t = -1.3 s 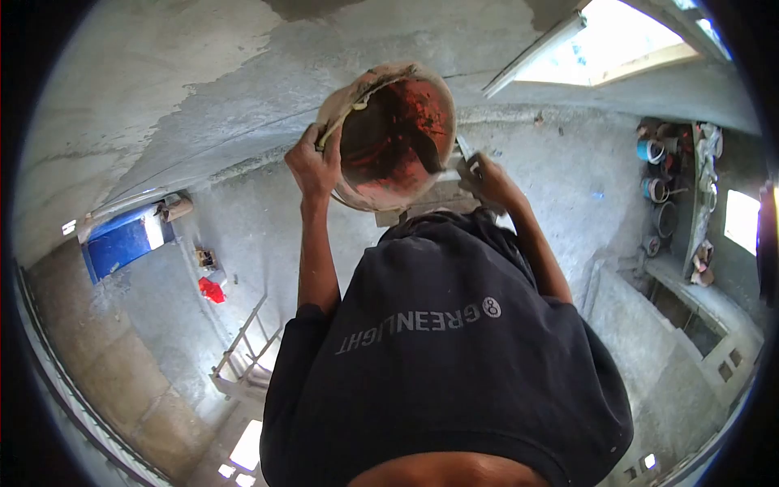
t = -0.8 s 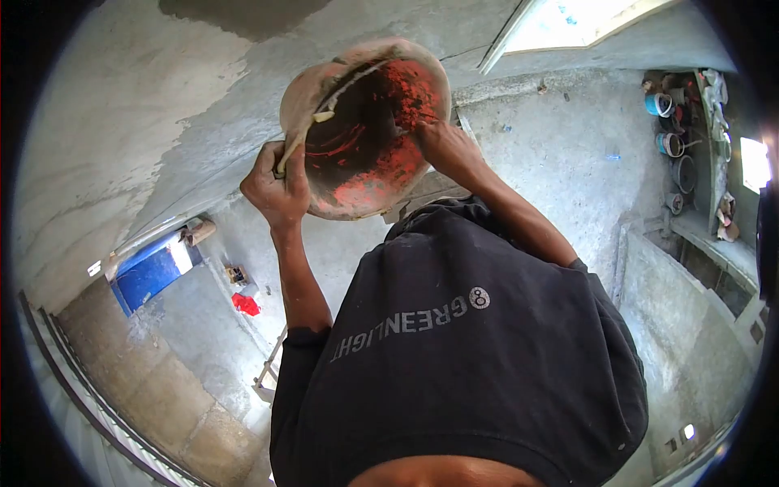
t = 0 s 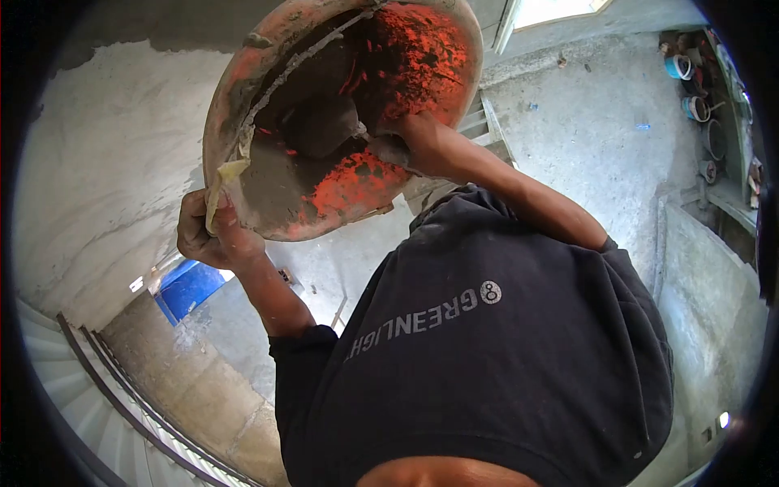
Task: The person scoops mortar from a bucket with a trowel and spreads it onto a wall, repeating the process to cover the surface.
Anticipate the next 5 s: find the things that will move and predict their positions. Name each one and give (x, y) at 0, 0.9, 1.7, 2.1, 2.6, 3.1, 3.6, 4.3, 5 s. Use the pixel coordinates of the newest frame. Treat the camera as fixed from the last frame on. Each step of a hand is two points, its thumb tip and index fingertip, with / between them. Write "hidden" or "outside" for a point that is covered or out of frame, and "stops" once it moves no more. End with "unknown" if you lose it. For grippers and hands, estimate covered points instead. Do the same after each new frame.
orange mortar-stained bucket: (341, 112) (330, 99) (371, 91) (378, 86) (392, 82) (392, 80) (417, 101) (419, 96) (400, 77)
mortar-covered trowel: (344, 127) (328, 128) (364, 125) (358, 124) (365, 122) (400, 137) (414, 126) (447, 127) (375, 118)
left hand: (218, 193)/(225, 201) (181, 202)/(190, 195) (235, 165)/(252, 183) (241, 155)/(254, 181) (241, 164)/(256, 184) (248, 153)/(265, 171) (294, 155)/(287, 165) (302, 146)/(297, 158) (244, 140)/(256, 154)
right hand: (382, 150)/(378, 138) (354, 163)/(359, 158) (412, 164)/(408, 143) (403, 167)/(395, 143) (413, 161)/(409, 141) (454, 185)/(443, 151) (458, 152)/(452, 136) (486, 161)/(484, 145) (423, 160)/(418, 135)

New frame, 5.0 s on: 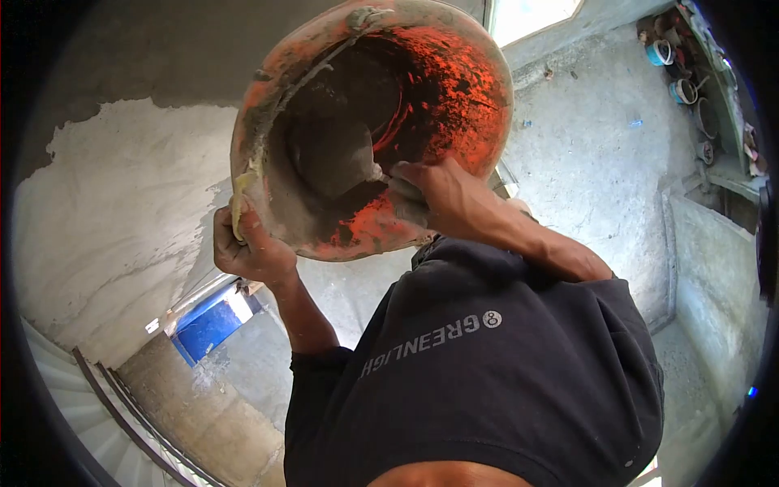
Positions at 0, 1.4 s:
orange mortar-stained bucket: (371, 127) (338, 129)
mortar-covered trowel: (358, 166) (340, 147)
left hand: (242, 198)/(254, 208) (201, 229)/(208, 209)
right hand: (405, 199)/(399, 176) (375, 184)/(376, 172)

